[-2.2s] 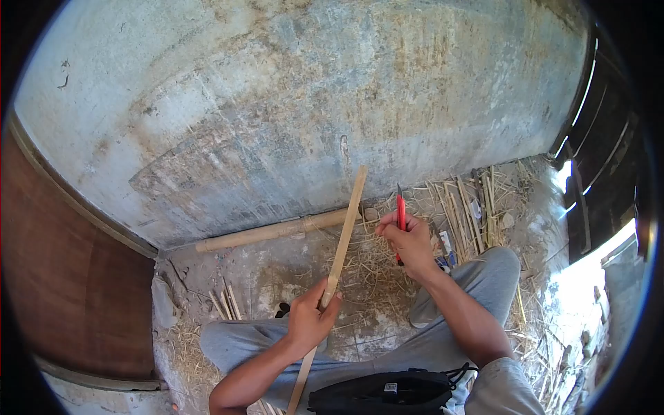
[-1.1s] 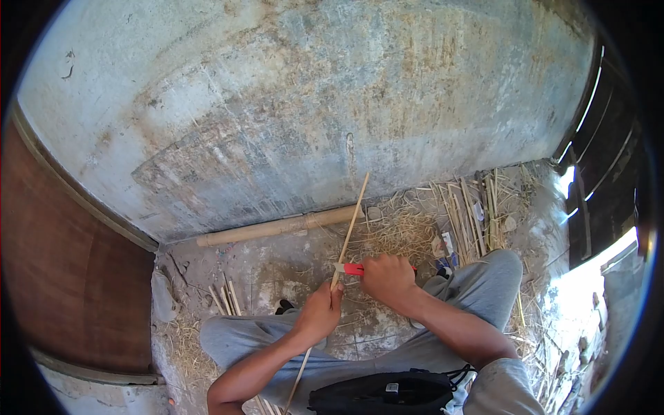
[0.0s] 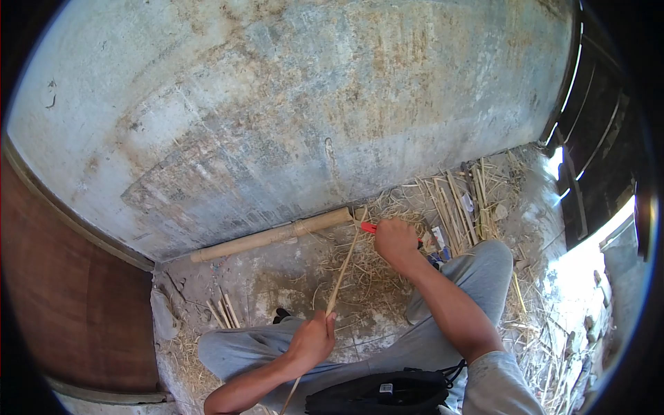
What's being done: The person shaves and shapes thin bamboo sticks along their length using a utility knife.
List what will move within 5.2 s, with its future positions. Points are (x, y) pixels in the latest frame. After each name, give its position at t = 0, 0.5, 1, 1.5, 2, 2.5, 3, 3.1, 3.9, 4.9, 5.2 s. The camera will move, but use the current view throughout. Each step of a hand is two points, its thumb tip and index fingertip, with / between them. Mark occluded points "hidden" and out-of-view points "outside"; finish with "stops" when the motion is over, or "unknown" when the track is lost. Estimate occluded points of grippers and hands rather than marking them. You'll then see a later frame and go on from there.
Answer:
thin bamboo strip: (331, 306) (318, 300) (322, 292) (318, 291) (317, 295) (321, 299) (322, 293) (323, 293) (330, 303) (315, 290) (317, 292)
red utility knife: (379, 230) (388, 213) (356, 256) (350, 265) (350, 273) (358, 256) (357, 251) (358, 249) (387, 216) (350, 275) (348, 277)
left hand: (335, 316)/(326, 324) (325, 305)/(318, 314) (322, 288)/(329, 302) (311, 284)/(326, 304) (313, 286)/(322, 306) (319, 291)/(324, 312) (319, 290)/(323, 312) (319, 290)/(324, 313) (324, 301)/(324, 324) (310, 281)/(319, 304) (313, 283)/(320, 306)
right hand: (383, 231)/(384, 233) (387, 220)/(393, 221) (348, 258)/(355, 256) (349, 270)/(354, 266) (353, 274)/(357, 274) (363, 256)/(365, 257) (361, 251)/(364, 254) (362, 249)/(365, 253) (390, 222)/(390, 219) (353, 279)/(355, 275) (351, 281)/(354, 278)

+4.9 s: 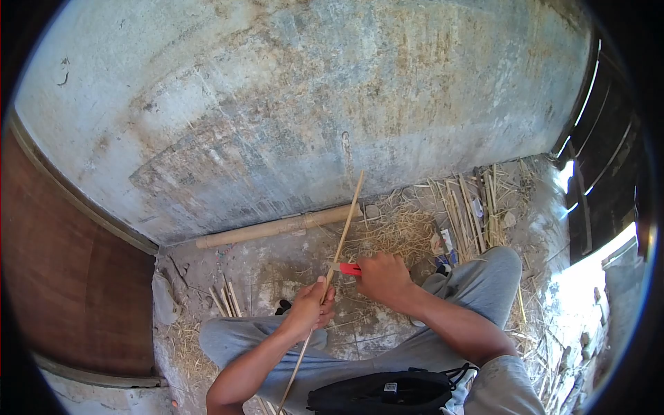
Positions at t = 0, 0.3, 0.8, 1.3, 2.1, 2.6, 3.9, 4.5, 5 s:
thin bamboo strip: (327, 284) (328, 286) (330, 286) (331, 286) (332, 286) (339, 294) (326, 280) stops
red utility knife: (362, 271) (360, 273) (359, 268) (363, 260) (363, 257) (377, 239) (388, 223) (382, 232) (378, 232)
left hand: (322, 274)/(329, 298) (325, 277)/(331, 300) (327, 280)/(332, 301) (328, 283)/(333, 304) (329, 284)/(333, 305) (336, 293)/(339, 316) (319, 280)/(325, 304) (318, 276)/(330, 298) unknown
right hand: (364, 275)/(367, 271) (363, 277)/(365, 274) (364, 268)/(367, 271) (367, 261)/(369, 263) (368, 257)/(369, 260) (381, 240)/(383, 242) (385, 236)/(395, 225) (379, 228)/(369, 230) (374, 241)/(366, 216)

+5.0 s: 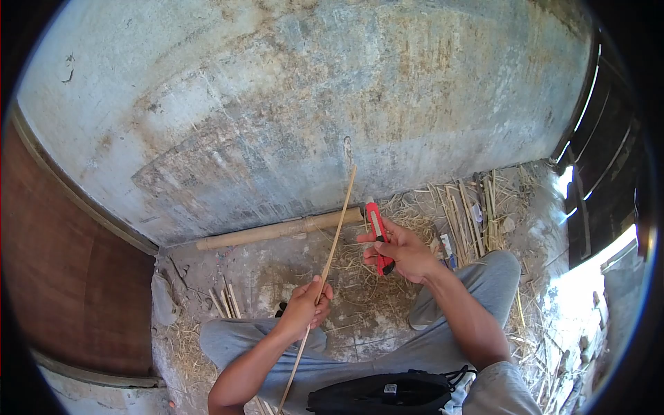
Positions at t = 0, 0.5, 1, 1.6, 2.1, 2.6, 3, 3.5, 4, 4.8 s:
thin bamboo strip: (324, 281) (321, 279) (321, 279) (322, 279) (321, 279) (321, 279) (321, 279) (322, 280) (320, 282) (334, 292)
red utility knife: (380, 236) (385, 230) (379, 224) (375, 231) (377, 234) (376, 233) (376, 233) (366, 238) (350, 275) (379, 237)
right hand: (375, 243)/(368, 219) (383, 234)/(382, 202) (377, 239)/(367, 223) (376, 244)/(365, 234) (379, 236)/(373, 218) (379, 234)/(376, 223) (380, 236)/(376, 222) (370, 242)/(367, 230) (346, 279)/(349, 265) (369, 239)/(377, 235)

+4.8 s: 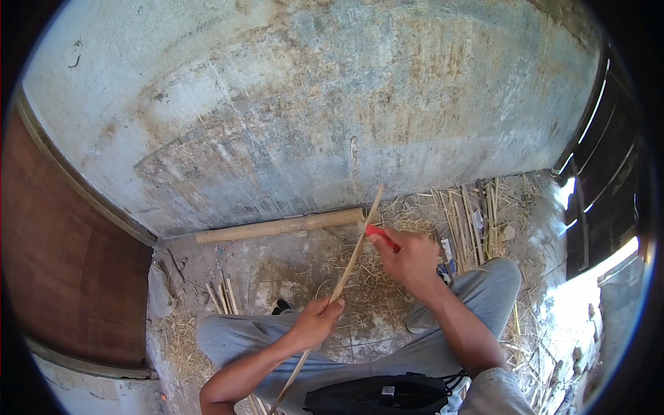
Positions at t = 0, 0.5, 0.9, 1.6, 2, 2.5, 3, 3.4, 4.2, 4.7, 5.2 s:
thin bamboo strip: (337, 293) (322, 280) (289, 265) (312, 279) (317, 276) (348, 292) (325, 306) (350, 257) (346, 238) stops
red utility knife: (385, 239) (438, 201) (451, 195) (428, 209) (397, 229) (409, 233) (403, 219) (396, 231) (381, 199) (371, 210) (373, 211)
left hand: (342, 299)/(334, 314) (326, 288)/(319, 307) (292, 276)/(292, 288) (312, 278)/(313, 291) (328, 247)/(335, 271) (363, 301)/(349, 283) (340, 307)/(330, 285) (359, 257)/(357, 244) (351, 231)/(360, 220) (354, 242)/(348, 218) (354, 247)/(348, 224)
right hand: (375, 241)/(383, 237) (436, 200)/(438, 198) (449, 191)/(442, 199) (413, 205)/(401, 217) (370, 229)/(369, 235) (385, 228)/(381, 240) (383, 218)/(372, 223) (373, 231)/(369, 233) (358, 210)/(361, 218) (354, 213)/(353, 224) (353, 215)/(356, 227)

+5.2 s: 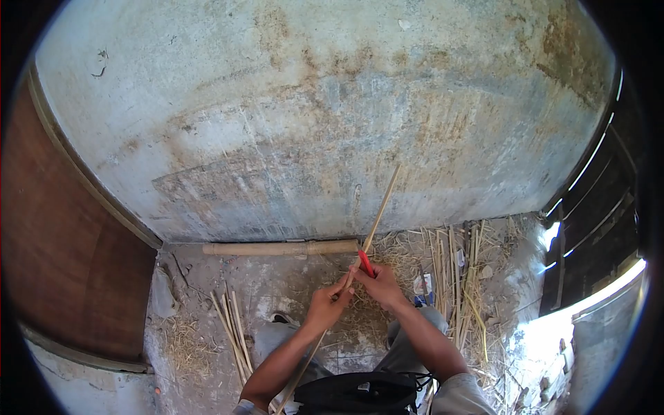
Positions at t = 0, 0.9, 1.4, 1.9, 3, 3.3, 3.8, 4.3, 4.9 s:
thin bamboo strip: (347, 284) (333, 293) (329, 306) (333, 315) (333, 311) (329, 311) (324, 315) (323, 321) (322, 334)
red utility knife: (368, 267) (373, 271) (357, 283) (383, 259) (366, 288) (361, 286) (363, 278) (369, 275) (405, 253)
left hand: (352, 291)/(350, 273) (332, 291)/(345, 299) (330, 307)/(340, 310) (332, 314)/(337, 325) (329, 309)/(338, 321) (326, 308)/(337, 320) (320, 313)/(330, 325) (314, 324)/(324, 338) (312, 338)/(323, 351)
right hand: (354, 269)/(355, 276) (368, 273)/(369, 262) (353, 286)/(357, 276) (375, 265)/(381, 261) (362, 293)/(366, 283) (357, 290)/(362, 281) (358, 283)/(364, 274) (364, 279)/(372, 271) (399, 254)/(403, 252)

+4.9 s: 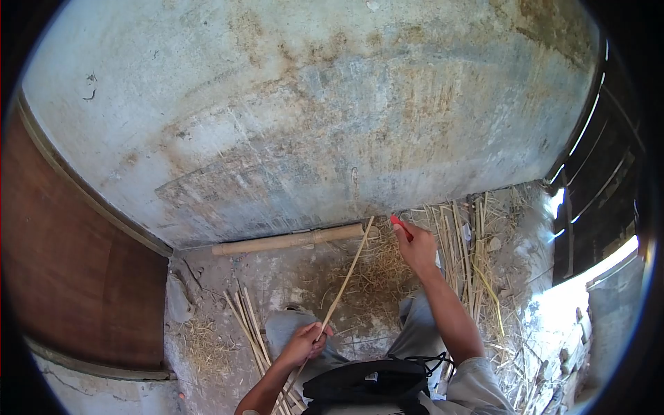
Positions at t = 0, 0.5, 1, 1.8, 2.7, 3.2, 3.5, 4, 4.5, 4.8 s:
thin bamboo strip: (328, 316) (330, 288) (328, 290) (325, 313) (327, 283) (331, 286) (331, 286) (336, 297) (326, 321) (322, 329)
red utility knife: (402, 227) (362, 261) (355, 262) (372, 248) (360, 261) (355, 262) (355, 263) (379, 238) (379, 239) (404, 223)
left hand: (319, 321)/(331, 334) (328, 282)/(340, 292) (326, 285)/(335, 297) (317, 319)/(326, 332) (326, 285)/(333, 293) (329, 287)/(339, 291) (329, 286)/(337, 292) (332, 300)/(337, 309) (322, 327)/(327, 335) (315, 337)/(320, 342)
right hand: (396, 229)/(399, 227) (358, 265)/(363, 260) (352, 263)/(358, 257) (369, 249)/(374, 245) (355, 266)/(361, 257) (351, 267)/(357, 259) (350, 268)/(356, 260) (372, 243)/(378, 239) (374, 240)/(381, 238) (398, 225)/(402, 222)

